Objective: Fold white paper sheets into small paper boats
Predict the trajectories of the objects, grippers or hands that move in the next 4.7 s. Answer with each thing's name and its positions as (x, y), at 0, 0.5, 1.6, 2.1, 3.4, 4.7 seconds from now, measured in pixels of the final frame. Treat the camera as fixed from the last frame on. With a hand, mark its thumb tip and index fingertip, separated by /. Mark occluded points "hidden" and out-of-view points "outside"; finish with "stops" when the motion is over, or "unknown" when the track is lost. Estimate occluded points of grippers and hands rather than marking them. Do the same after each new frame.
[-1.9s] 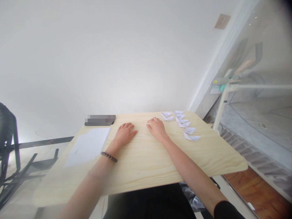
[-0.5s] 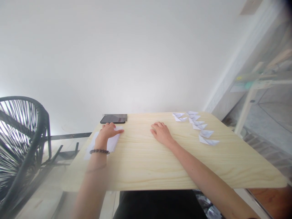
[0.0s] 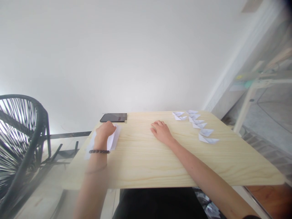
white paper sheet: (112, 139) (111, 138) (145, 136) (147, 129) (151, 125) (152, 127)
left hand: (116, 128)/(113, 130) (118, 128)/(115, 129) (144, 122)/(141, 127) (146, 124)/(146, 126) (145, 125)/(145, 123) (142, 121)/(146, 123)
right hand: (152, 128)/(151, 125) (152, 129)/(152, 125) (148, 130)/(147, 126) (152, 130)/(150, 128) (154, 125)/(152, 124) (157, 125)/(151, 123)

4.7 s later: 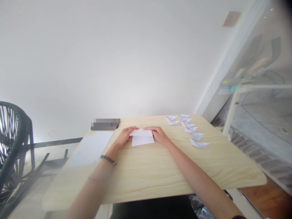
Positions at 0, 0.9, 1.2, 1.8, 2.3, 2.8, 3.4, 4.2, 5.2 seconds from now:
left hand: (135, 128)/(139, 130) (137, 132)/(138, 129) (136, 131)/(137, 130) (137, 131)/(138, 131) (138, 132)/(138, 130) (138, 132)/(139, 131) (139, 132)/(139, 132) (139, 132)/(138, 131) (140, 134)/(141, 135)
right hand: (150, 131)/(144, 130) (148, 128)/(147, 129) (147, 130)/(146, 130) (147, 130)/(145, 130) (147, 132)/(145, 131) (147, 132)/(145, 131) (147, 133)/(145, 131) (146, 133)/(146, 129) (143, 134)/(142, 134)

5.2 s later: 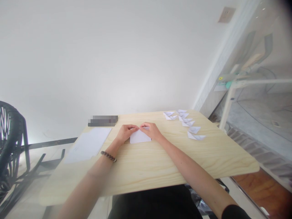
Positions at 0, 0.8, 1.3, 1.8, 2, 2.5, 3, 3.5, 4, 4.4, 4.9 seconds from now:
white paper sheet: (140, 136) (138, 133) (140, 136) (139, 138) (139, 138) (142, 134) (145, 130) (142, 137) (143, 133) (144, 132) (141, 135)
right hand: (141, 129)/(140, 129) (147, 127)/(146, 129) (147, 127)/(147, 130) (143, 130)/(141, 131) (143, 130)/(141, 131) (145, 126)/(144, 128) (151, 122)/(149, 123) (145, 128)/(144, 130) (148, 124)/(146, 126) (149, 124)/(147, 125) (145, 128)/(144, 129)

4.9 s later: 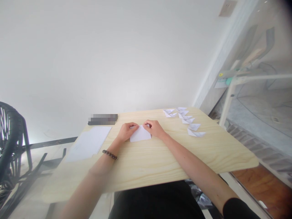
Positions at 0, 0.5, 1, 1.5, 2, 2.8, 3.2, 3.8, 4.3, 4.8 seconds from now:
white paper sheet: (141, 133) (140, 133) (140, 132) (140, 132) (140, 134) (143, 129) (144, 128) (143, 129) (141, 133) (141, 132)
right hand: (145, 126)/(144, 127) (146, 126)/(144, 127) (146, 125)/(143, 126) (148, 125)/(142, 123) (145, 127)/(144, 128) (147, 121)/(146, 123) (148, 121)/(147, 123) (147, 122)/(146, 123) (145, 125)/(144, 127) (149, 124)/(146, 125)

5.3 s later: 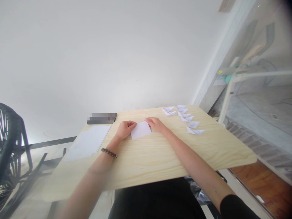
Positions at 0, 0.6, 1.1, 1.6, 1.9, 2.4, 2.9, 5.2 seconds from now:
white paper sheet: (141, 130) (145, 126) (141, 130) stops
right hand: (147, 121)/(145, 124) (150, 118)/(149, 120) (148, 122)/(146, 124) (146, 122)/(145, 121) (146, 123)/(146, 122) (146, 126)/(141, 123) (144, 128)/(140, 126) unknown

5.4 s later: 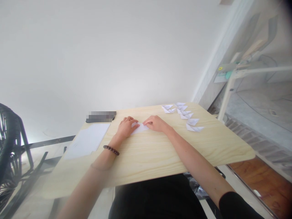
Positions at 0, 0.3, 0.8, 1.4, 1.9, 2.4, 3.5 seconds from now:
white paper sheet: (141, 128) (139, 132) (139, 133) (137, 132) (138, 134) (137, 133) (135, 134)
left hand: (139, 125)/(138, 122) (138, 125)/(137, 125) (139, 124)/(139, 126) (136, 124)/(135, 127) (139, 126)/(139, 129) stops
right hand: (148, 124)/(144, 126) (143, 124)/(141, 124) (142, 125)/(142, 128) (148, 126)/(150, 129) stops

